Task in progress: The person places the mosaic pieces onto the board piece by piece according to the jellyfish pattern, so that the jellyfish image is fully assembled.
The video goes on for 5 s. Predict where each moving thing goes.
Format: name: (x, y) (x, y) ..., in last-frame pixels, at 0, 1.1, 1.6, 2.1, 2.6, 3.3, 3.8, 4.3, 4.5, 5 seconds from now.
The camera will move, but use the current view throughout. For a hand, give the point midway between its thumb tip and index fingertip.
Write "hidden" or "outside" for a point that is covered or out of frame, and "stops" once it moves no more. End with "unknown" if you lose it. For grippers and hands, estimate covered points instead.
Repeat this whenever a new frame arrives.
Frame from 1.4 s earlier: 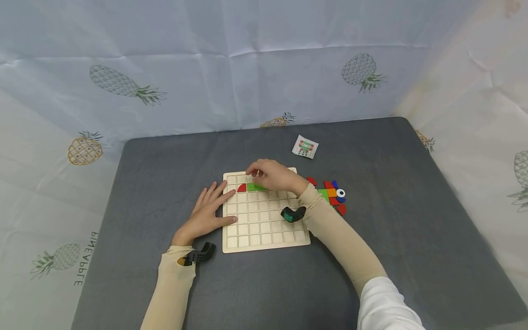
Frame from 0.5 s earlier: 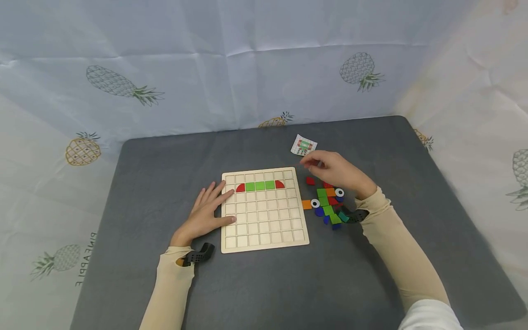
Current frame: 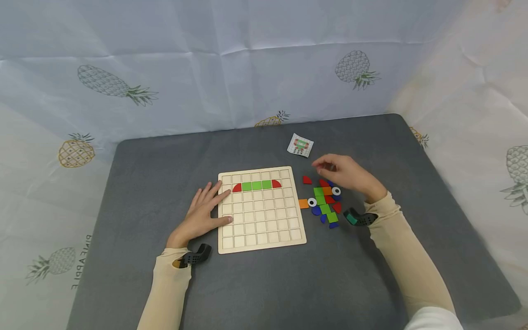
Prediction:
orange square tile: (303, 204) (303, 204) (303, 202) (294, 182) (278, 189) stops
right hand: (317, 169) (303, 203) (303, 205) (293, 185) (276, 191) (276, 195) (287, 188) (311, 186) (320, 184) (329, 183)

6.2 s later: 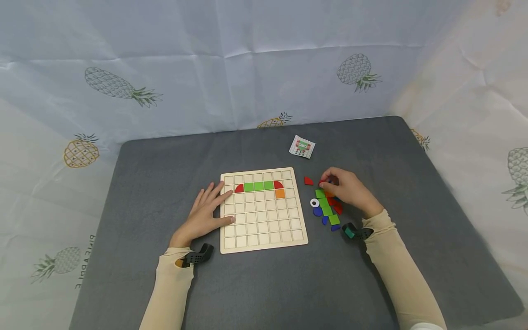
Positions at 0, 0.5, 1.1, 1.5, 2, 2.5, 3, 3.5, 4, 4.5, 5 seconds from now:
red quarter-circle tile: (323, 184) (307, 185) (289, 192) (282, 201) stops
right hand: (322, 185) (307, 184) (288, 193) (282, 200) (280, 203) (279, 204) (278, 203) (294, 189) (320, 183) (318, 197) (313, 205)

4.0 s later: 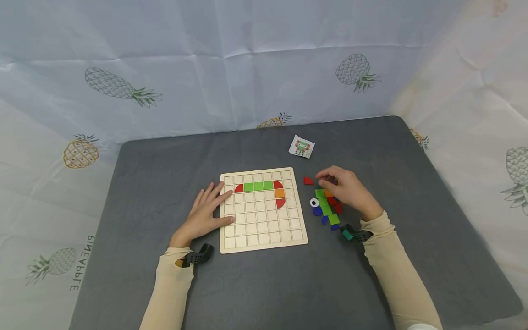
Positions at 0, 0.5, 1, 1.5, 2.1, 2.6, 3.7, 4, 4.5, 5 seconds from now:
round white eye piece: (314, 203) (314, 203) (313, 203) (293, 187) (270, 189) (268, 195) stops
right hand: (319, 182) (318, 196) (313, 205) (294, 186) (269, 188) (268, 194) (265, 194) (266, 194) (263, 194) (277, 180)

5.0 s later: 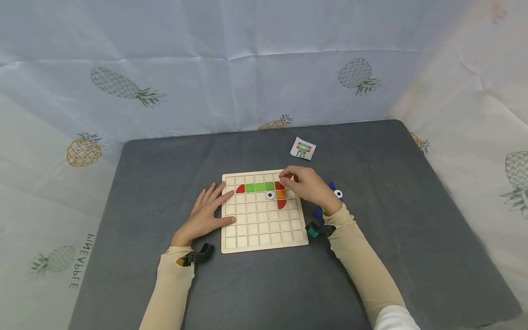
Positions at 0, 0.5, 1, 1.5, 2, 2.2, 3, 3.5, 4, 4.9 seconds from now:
round white eye piece: (338, 193) (338, 193) (338, 193) (337, 193) (335, 185) (325, 175) (270, 168) (251, 185) (250, 196) (251, 197)
right hand: (279, 181) (317, 175) (337, 184) (339, 192) (335, 184) (325, 174) (270, 168) (250, 183) (249, 194) (248, 197)

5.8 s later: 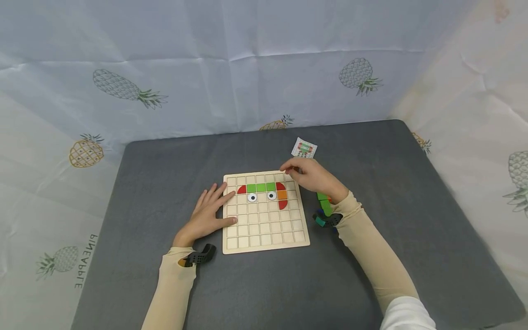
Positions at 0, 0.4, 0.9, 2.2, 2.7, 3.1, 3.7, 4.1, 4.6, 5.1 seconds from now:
green square tile: (322, 196) (322, 196) (322, 196) (321, 194) (296, 177) (281, 181) (273, 199) (273, 205) stops
right hand: (284, 171) (307, 171) (316, 177) (320, 195) (298, 178) (283, 182) (272, 199) (270, 203) (271, 205) (285, 188)

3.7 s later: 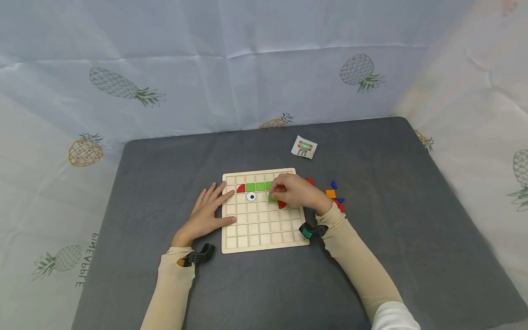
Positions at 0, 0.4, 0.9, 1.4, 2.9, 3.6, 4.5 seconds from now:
green square tile: (324, 203) (324, 203) (324, 203) hidden (320, 195) (312, 186) (268, 189)
right hand: (271, 198) (269, 203) (270, 204) (284, 187) (322, 196) (317, 188) (271, 189)

